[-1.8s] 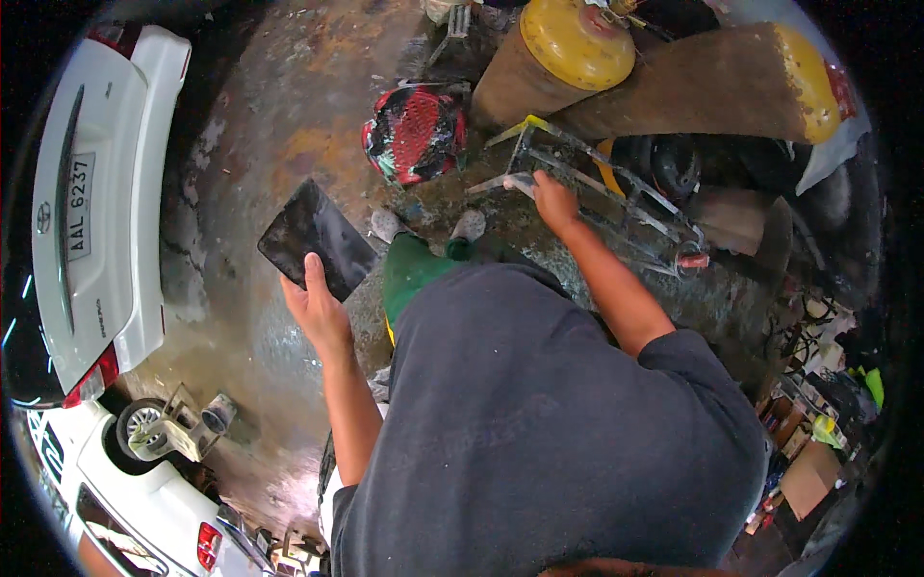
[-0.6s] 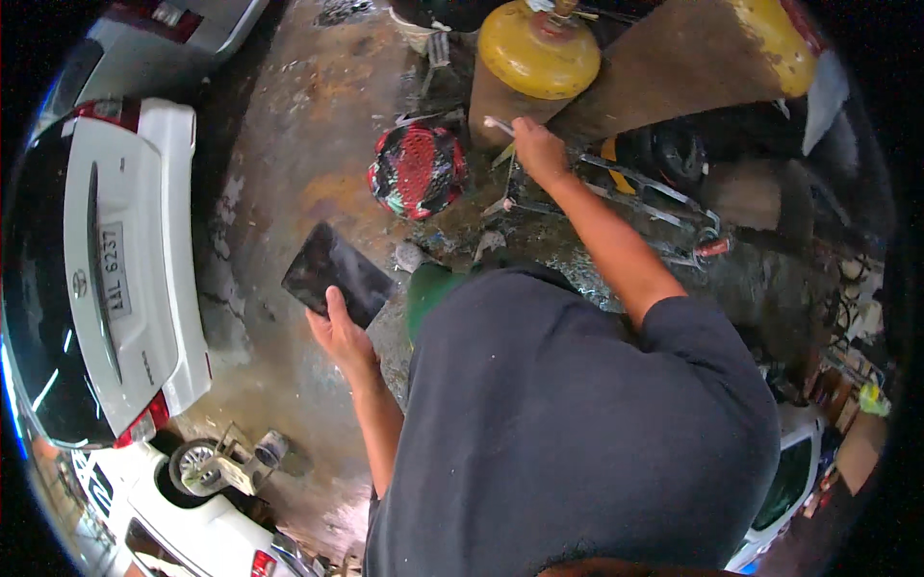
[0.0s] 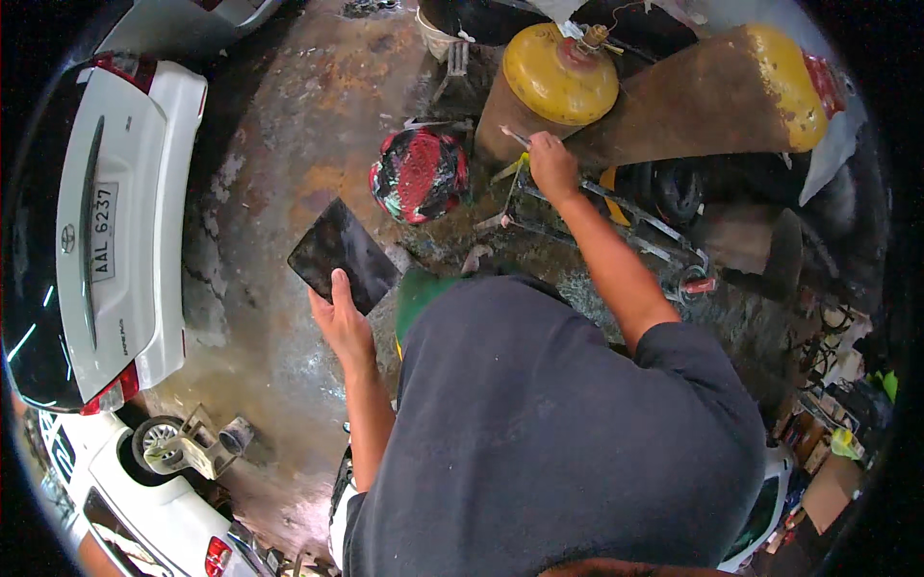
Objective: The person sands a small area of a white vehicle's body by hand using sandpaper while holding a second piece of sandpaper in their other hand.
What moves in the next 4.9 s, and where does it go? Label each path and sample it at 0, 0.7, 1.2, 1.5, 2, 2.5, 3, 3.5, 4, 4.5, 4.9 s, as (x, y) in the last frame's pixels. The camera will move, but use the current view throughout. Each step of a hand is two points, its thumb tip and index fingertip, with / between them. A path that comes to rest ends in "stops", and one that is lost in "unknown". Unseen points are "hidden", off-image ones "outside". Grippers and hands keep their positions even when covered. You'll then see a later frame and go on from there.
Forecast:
dark stained metal putty spreader: (338, 266) (342, 263) (342, 263) (358, 249) (392, 215) (354, 275) (354, 407) (439, 428) (443, 412) (376, 381) (322, 391)
light gray metal putty spreader: (515, 137) (515, 139) (520, 140) (511, 150) (470, 217) (355, 190) (323, 374) (400, 394) (405, 373) (332, 342) (274, 356)
right hand: (531, 148)/(533, 142) (531, 149)/(534, 144) (535, 149)/(540, 143) (526, 164)/(533, 154) (494, 236)/(461, 219) (393, 185)/(368, 200) (518, 228)/(506, 214) (509, 222)/(505, 218) (485, 177)/(487, 156) (458, 257)/(444, 251) (274, 337)/(273, 343)

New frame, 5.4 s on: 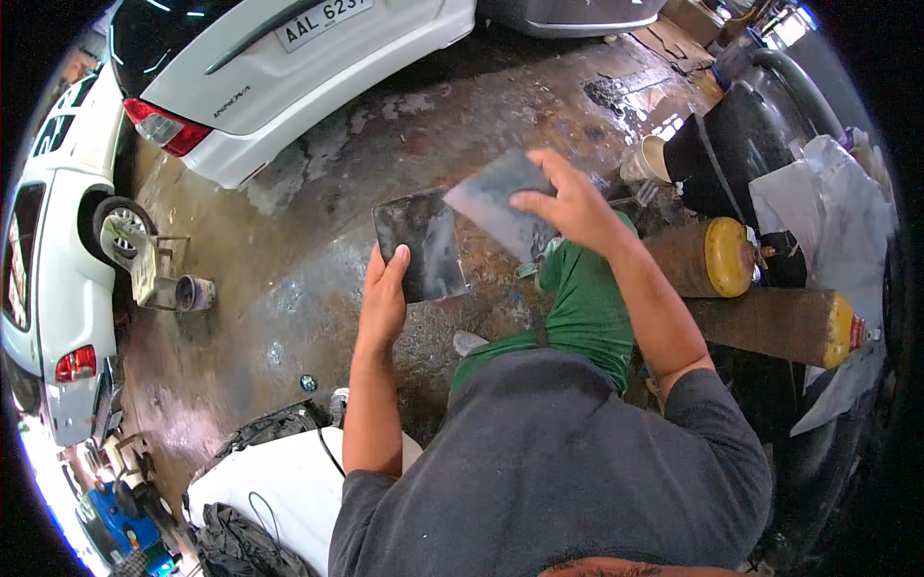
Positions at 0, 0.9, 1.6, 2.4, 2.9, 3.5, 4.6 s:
dark stained metal putty spreader: (419, 247) (457, 287) (495, 216) (472, 327) (482, 272) (478, 272) (475, 330)
light gray metal putty spreader: (502, 202) (457, 228) (403, 265) (450, 257) (457, 289) (457, 294) (454, 267)
left hand: (404, 248)/(405, 229) (463, 285)/(454, 267) (436, 282)/(432, 263) (468, 274)/(433, 233) (481, 306)/(444, 255) (484, 312)/(442, 260) (472, 312)/(442, 259)
right hand: (519, 202)/(519, 164) (487, 224)/(479, 216) (528, 225)/(518, 208) (489, 327)/(464, 303) (502, 287)/(481, 262) (496, 293)/(476, 267) (490, 314)/(472, 290)

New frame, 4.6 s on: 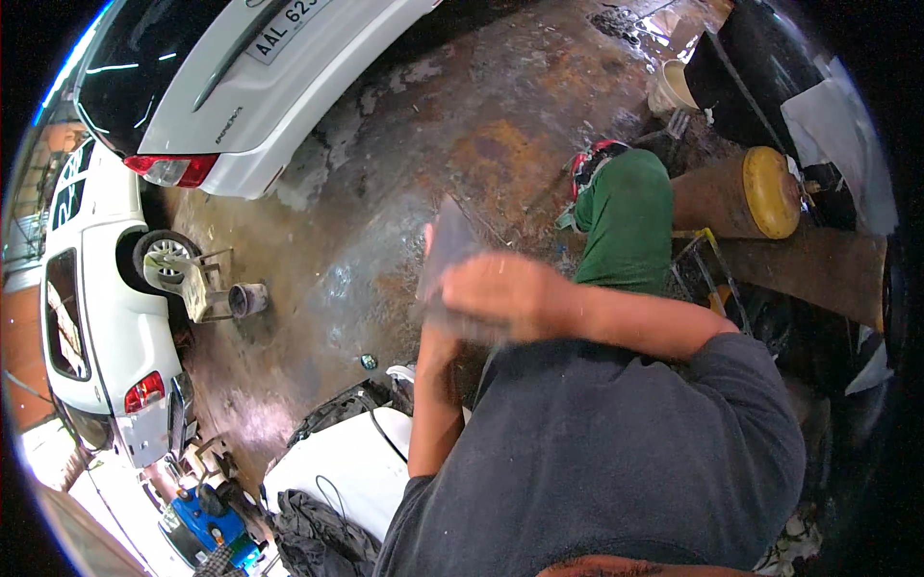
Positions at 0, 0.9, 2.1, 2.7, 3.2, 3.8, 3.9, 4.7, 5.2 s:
dark stained metal putty spreader: (465, 320) (476, 189) (484, 268) (479, 264) (484, 195) (546, 243) (548, 226) (524, 189) (499, 227)
light gray metal putty spreader: (450, 248) (472, 275) (472, 279) (462, 274) (493, 277) (459, 288) (462, 293) (463, 279) (475, 268)
left hand: (476, 293)/(439, 242) (474, 311)/(454, 251) (489, 288)/(463, 235) (490, 282)/(456, 236) (499, 307)/(479, 251) (430, 299)/(451, 274) (445, 309)/(453, 280) (474, 308)/(462, 267) (486, 280)/(476, 255)
right hand: (481, 300)/(453, 281) (485, 203)/(474, 185) (505, 287)/(480, 266) (490, 276)/(466, 248) (492, 214)/(486, 193) (553, 254)/(530, 228) (555, 238)/(530, 211) (524, 163)/(524, 147) (493, 200)/(498, 178)

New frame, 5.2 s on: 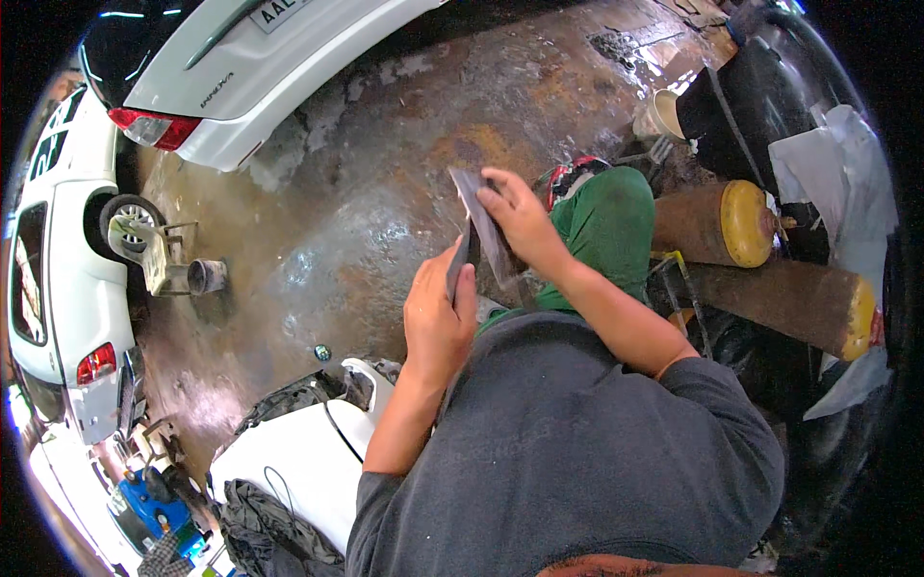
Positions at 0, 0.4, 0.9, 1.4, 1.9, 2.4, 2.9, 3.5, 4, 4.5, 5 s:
dark stained metal putty spreader: (484, 224) (503, 259) (540, 252) (539, 253) (552, 206) (474, 234) (439, 219) (447, 258) (442, 267) (445, 265) (441, 248)
light gray metal putty spreader: (461, 260) (444, 229) (491, 263) (490, 270) (493, 196) (517, 151) (449, 262) (458, 233) (455, 243) (458, 236) (455, 269)
left hand: (470, 273)/(463, 246) (448, 252)/(453, 237) (448, 240)/(453, 233) (470, 242)/(477, 250) (455, 252)/(453, 228) (477, 261)/(467, 223) (466, 247)/(428, 205) (465, 265)/(431, 219) (472, 274)/(423, 217) (469, 286)/(426, 228) (468, 275)/(429, 218)
right hand: (483, 195)/(488, 175) (504, 234)/(496, 232) (531, 230)/(524, 229) (531, 230)/(522, 228) (560, 185)/(547, 185) (545, 169)/(532, 155) (463, 287)/(438, 261) (472, 262)/(447, 234) (464, 278)/(442, 250) (464, 268)/(442, 245) (461, 270)/(445, 245)

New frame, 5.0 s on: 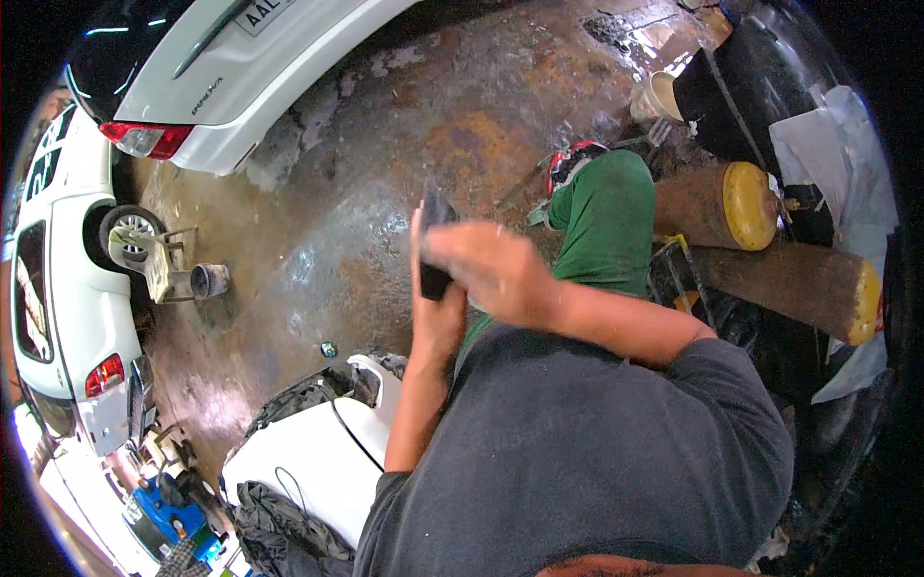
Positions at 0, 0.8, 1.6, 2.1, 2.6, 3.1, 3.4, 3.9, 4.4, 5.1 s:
dark stained metal putty spreader: (436, 242) (432, 261) (455, 252) (439, 217) (426, 213) (472, 238) (453, 240) (449, 265) (485, 265) (452, 218)
light gray metal putty spreader: (450, 264) (529, 246) (492, 234) (456, 295) (431, 289) (479, 171) (523, 177) (516, 199) (509, 149) (515, 234)
left hand: (465, 269)/(423, 213) (395, 271)/(422, 253) (463, 260)/(442, 211) (454, 250)/(427, 200) (454, 255)/(420, 209) (477, 280)/(460, 214) (418, 258)/(435, 247) (410, 267)/(431, 256) (483, 283)/(479, 248) (459, 262)/(462, 233)
right hand: (456, 264)/(439, 241) (535, 255)/(513, 228) (492, 256)/(465, 226) (474, 309)/(441, 290) (454, 274)/(435, 243) (485, 192)/(476, 166) (528, 190)/(512, 162) (530, 228)/(511, 190) (507, 117)/(510, 97) (516, 197)/(500, 200)

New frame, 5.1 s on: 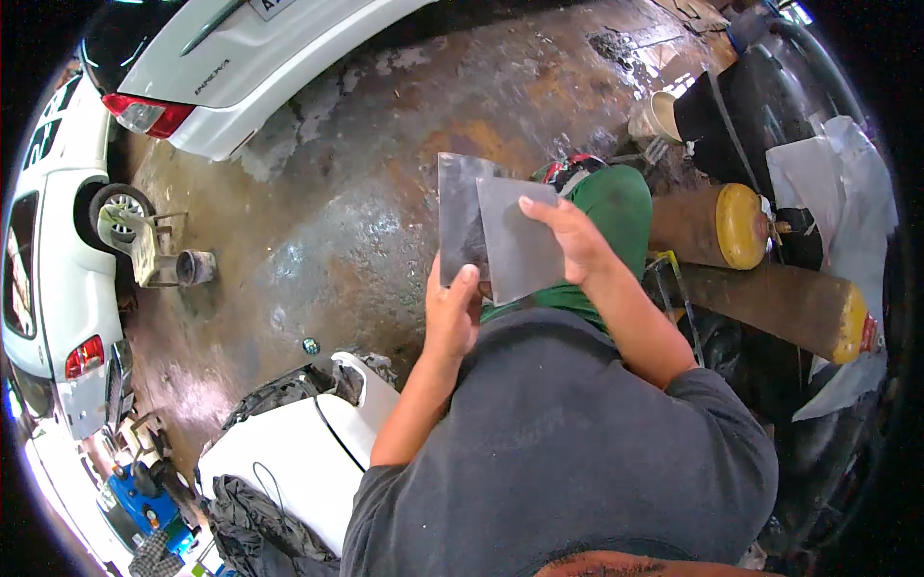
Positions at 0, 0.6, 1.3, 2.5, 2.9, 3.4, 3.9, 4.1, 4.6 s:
dark stained metal putty spreader: (461, 216) (471, 249) (512, 204) (483, 145) (541, 160) (438, 271) (383, 298) (362, 197) (287, 280)
light gray metal putty spreader: (520, 238) (532, 251) (572, 216) (513, 207) (462, 234) (433, 222) (370, 236) (378, 279) (311, 294)
left hand: (465, 260)/(468, 233) (453, 233)/(461, 241) (422, 244)/(438, 255) (510, 272)/(507, 240) (474, 257)/(449, 206) (455, 268)/(421, 219) (408, 284)/(369, 239) (377, 301)/(355, 268) (318, 298)/(289, 265)
right hand: (524, 201)/(506, 204) (529, 220)/(518, 218) (576, 185)/(563, 182) (550, 184)/(526, 171) (556, 188)/(547, 167) (461, 295)/(430, 274) (398, 295)/(360, 281) (377, 213)/(363, 202) (302, 303)/(276, 287)

